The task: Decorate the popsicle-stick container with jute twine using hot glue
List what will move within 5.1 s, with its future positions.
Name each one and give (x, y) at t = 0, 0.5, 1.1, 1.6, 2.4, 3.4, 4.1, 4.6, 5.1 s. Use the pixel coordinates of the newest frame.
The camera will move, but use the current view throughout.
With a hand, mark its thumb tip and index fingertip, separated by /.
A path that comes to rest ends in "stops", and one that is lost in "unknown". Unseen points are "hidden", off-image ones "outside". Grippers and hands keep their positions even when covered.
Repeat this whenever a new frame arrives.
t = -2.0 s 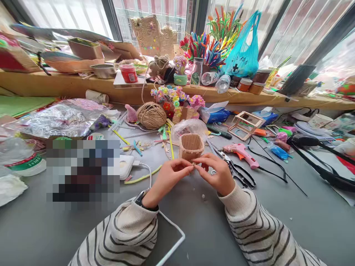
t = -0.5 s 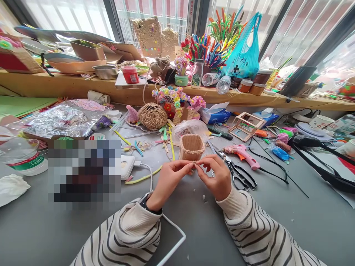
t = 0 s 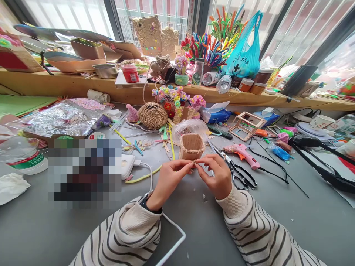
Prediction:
left hand: (194, 165)/(195, 165) (192, 164)/(194, 163) (193, 164)/(194, 163) (193, 165)/(195, 165) (194, 166)/(194, 166) (196, 166)/(196, 167) (197, 170)/(195, 173) (195, 169)/(194, 170) (194, 165)/(195, 165)

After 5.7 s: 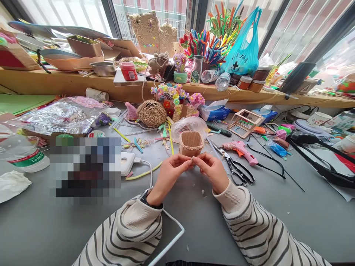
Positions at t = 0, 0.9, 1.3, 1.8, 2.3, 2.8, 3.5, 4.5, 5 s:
short piece of jute twine: (192, 159) (194, 157) (193, 161) (192, 160) (192, 162) (191, 165) (190, 166) (193, 169) (193, 164)
left hand: (194, 161)/(192, 162) (194, 161)/(191, 157) (194, 163)/(189, 156) (193, 163)/(187, 157) (193, 166)/(189, 159) (189, 164)/(186, 159) (187, 166)/(187, 162) (196, 167)/(195, 172) (196, 162)/(197, 167)
right hand: (193, 158)/(195, 162) (195, 158)/(196, 161) (195, 159)/(194, 162) (194, 158)/(194, 165) (192, 163)/(195, 167) (191, 171)/(195, 172) (192, 171)/(198, 173) (191, 169)/(196, 171) (195, 165)/(194, 163)

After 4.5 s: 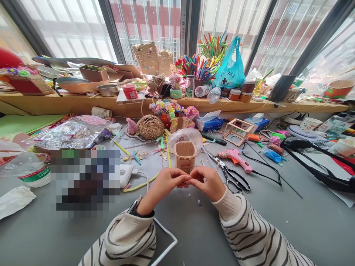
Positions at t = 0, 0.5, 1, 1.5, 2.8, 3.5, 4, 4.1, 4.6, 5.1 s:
short piece of jute twine: (189, 179) (188, 173) (188, 170) (191, 171) (191, 170) (188, 168) (193, 168) (193, 169) (194, 169) (188, 169)
left hand: (190, 177)/(191, 182) (190, 172)/(192, 177) (188, 169)/(191, 175) (187, 170)/(190, 171) (187, 172)/(189, 173) (185, 167)/(187, 167) (187, 170)/(189, 170) (187, 171)/(189, 171) (187, 172)/(190, 173) (184, 169)/(186, 170)
right hand: (187, 179)/(191, 181) (190, 175)/(189, 173) (193, 174)/(187, 172) (193, 173)/(189, 173) (194, 164)/(197, 179) (191, 170)/(191, 170) (198, 162)/(198, 175) (198, 161)/(200, 178) (198, 160)/(203, 181) (194, 171)/(193, 170)

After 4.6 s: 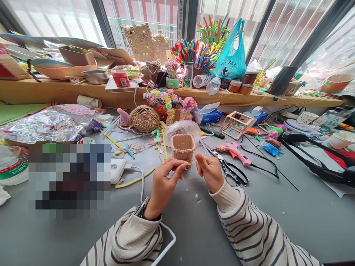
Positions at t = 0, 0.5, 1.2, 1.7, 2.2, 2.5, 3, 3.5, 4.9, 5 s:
small silver scissors: (200, 157) (200, 157) (200, 157) (200, 157) (200, 157) (200, 157) (200, 157) (200, 157) (200, 157) (213, 172)
right hand: (197, 153)/(200, 176) (191, 166)/(191, 165) (195, 157)/(196, 171) (197, 154)/(201, 172) (197, 153)/(203, 174) (196, 153)/(202, 174) (192, 157)/(205, 172) (194, 152)/(203, 172) (216, 176)/(217, 179) (215, 176)/(216, 180)

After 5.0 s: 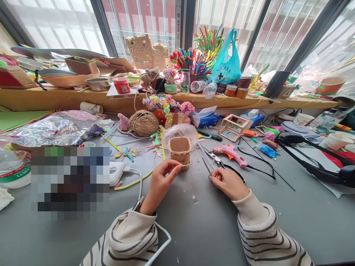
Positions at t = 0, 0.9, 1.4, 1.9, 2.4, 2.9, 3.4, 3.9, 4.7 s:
short piece of jute twine: (185, 165) (194, 163) (194, 165) (195, 163) (195, 166) (191, 165) stops
small silver scissors: (209, 173) (198, 182) (198, 179) (198, 179) (199, 181) (198, 182) (197, 182) (197, 181) (202, 178)
left hand: (181, 166)/(181, 168) (190, 165)/(190, 167) (190, 168)/(190, 170) (192, 168)/(192, 167) (192, 169)/(192, 170) (189, 166)/(189, 166) (190, 167)/(190, 166) (191, 167)/(191, 168) (191, 165)/(190, 165)
right hand: (212, 178)/(213, 181) (193, 198)/(198, 202) (194, 190)/(201, 198) (192, 189)/(203, 198) (195, 190)/(205, 199) (193, 191)/(205, 200) (194, 191)/(203, 203) (195, 188)/(202, 203) (196, 182)/(207, 198)

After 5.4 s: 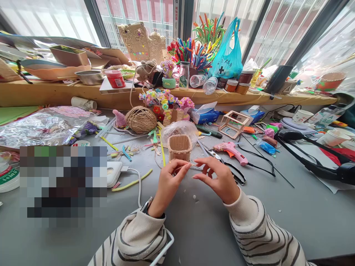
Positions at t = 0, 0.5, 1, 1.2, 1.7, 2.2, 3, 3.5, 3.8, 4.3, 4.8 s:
left hand: (191, 166)/(190, 167) (190, 166)/(194, 169) (190, 168)/(191, 170) (191, 169)/(192, 170) (186, 168)/(187, 169) (188, 172)/(189, 166) (189, 173)/(192, 171) (186, 170)/(189, 169) (186, 163)/(186, 165) (187, 162)/(187, 165) (187, 165)/(188, 164)
right hand: (195, 175)/(195, 163) (195, 166)/(194, 167) (198, 161)/(199, 169) (197, 163)/(197, 172) (193, 164)/(191, 165) (192, 166)/(194, 170) (192, 171)/(195, 175) (190, 165)/(193, 168) (194, 161)/(194, 162) (189, 158)/(187, 159) (191, 157)/(191, 160)

